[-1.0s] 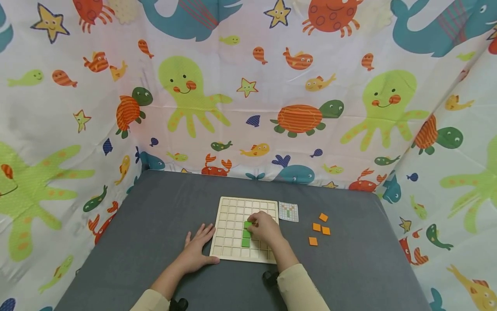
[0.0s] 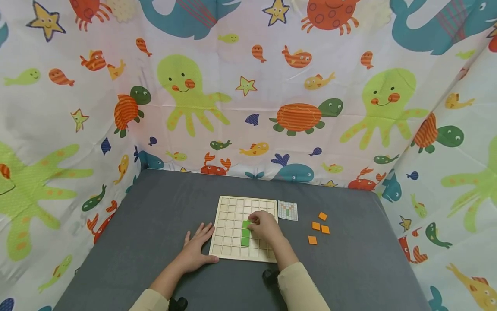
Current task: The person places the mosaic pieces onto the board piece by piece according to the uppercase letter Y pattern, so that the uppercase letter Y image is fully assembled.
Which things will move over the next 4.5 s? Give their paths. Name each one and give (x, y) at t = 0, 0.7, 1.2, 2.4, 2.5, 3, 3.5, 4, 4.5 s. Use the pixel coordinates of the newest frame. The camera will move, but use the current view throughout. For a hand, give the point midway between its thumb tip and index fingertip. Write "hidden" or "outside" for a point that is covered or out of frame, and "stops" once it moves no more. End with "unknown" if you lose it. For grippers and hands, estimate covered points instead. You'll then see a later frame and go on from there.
right hand: (249, 222) (263, 218) (274, 220) (308, 233) (309, 235) (313, 240) (313, 240) (311, 238) (308, 233)

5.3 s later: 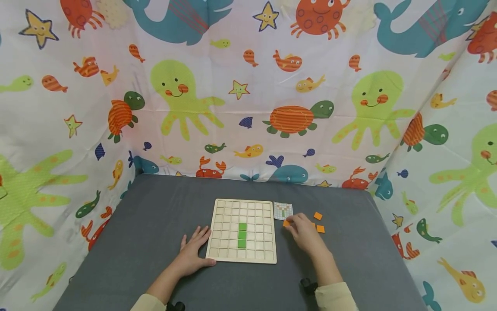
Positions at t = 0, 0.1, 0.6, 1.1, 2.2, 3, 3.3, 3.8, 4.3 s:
orange square mosaic tile: (287, 224) (284, 223) (273, 218) (265, 216) (247, 212) (237, 209) (233, 209) (229, 208) (228, 210)
right hand: (287, 223) (285, 222) (274, 217) (266, 216) (248, 212) (238, 208) (235, 208) (231, 207) (231, 209)

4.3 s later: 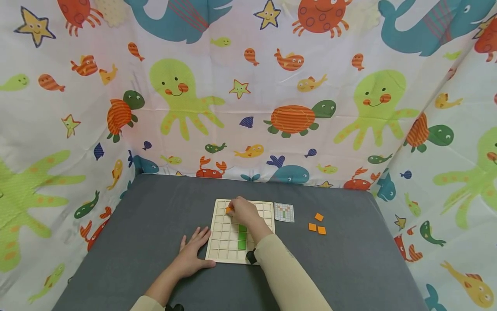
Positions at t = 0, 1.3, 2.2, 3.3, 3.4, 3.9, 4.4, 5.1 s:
right hand: (231, 209) (232, 203) (250, 201) (274, 204) (276, 204) (286, 209) (295, 215) (313, 222)

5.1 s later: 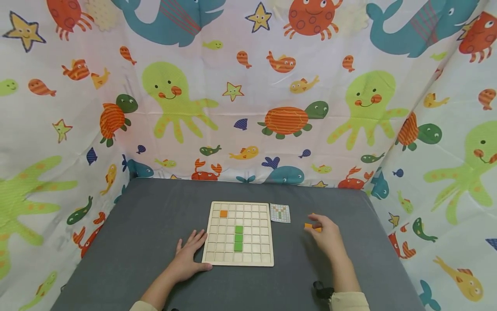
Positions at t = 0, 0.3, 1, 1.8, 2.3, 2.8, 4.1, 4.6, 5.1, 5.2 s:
orange square mosaic tile: (318, 230) (318, 230) (318, 230) (317, 230) (318, 229) (311, 224) (287, 219) (277, 219) (267, 217) (265, 217)
right hand: (308, 221) (316, 226) (318, 230) (318, 230) (318, 229) (312, 223) (287, 219) (277, 219) (267, 217) (265, 217)

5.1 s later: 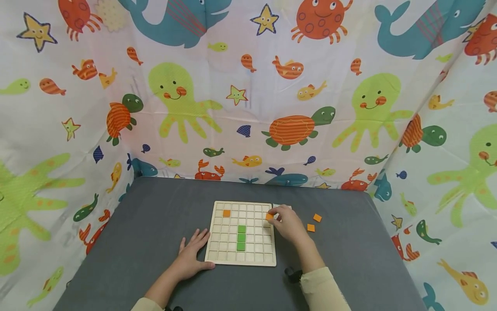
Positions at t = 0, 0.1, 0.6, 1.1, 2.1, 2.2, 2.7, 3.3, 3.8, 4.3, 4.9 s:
orange square mosaic tile: (269, 217) (267, 217) (258, 215) (247, 215) (236, 217) (235, 218) stops
right hand: (269, 217) (267, 217) (258, 215) (248, 214) (236, 217) (236, 218) (235, 220) (235, 220) (237, 218) (247, 216) (264, 217)

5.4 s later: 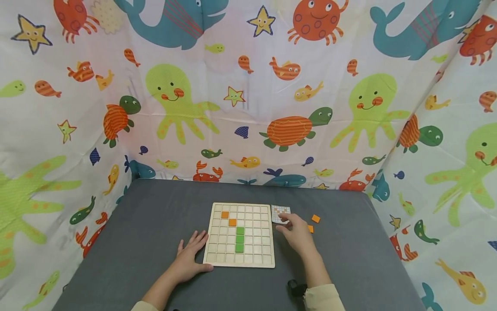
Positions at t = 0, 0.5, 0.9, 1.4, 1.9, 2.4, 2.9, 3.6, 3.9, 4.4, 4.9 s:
orange square mosaic tile: (311, 229) (311, 229) (311, 229) (309, 229) (309, 229) (309, 229) (303, 223) (288, 219) (280, 218) (263, 217) (252, 218)
right hand: (279, 221) (297, 221) (307, 223) (309, 227) (309, 228) (309, 228) (304, 223) (289, 218) (281, 217) (264, 217) (253, 217)

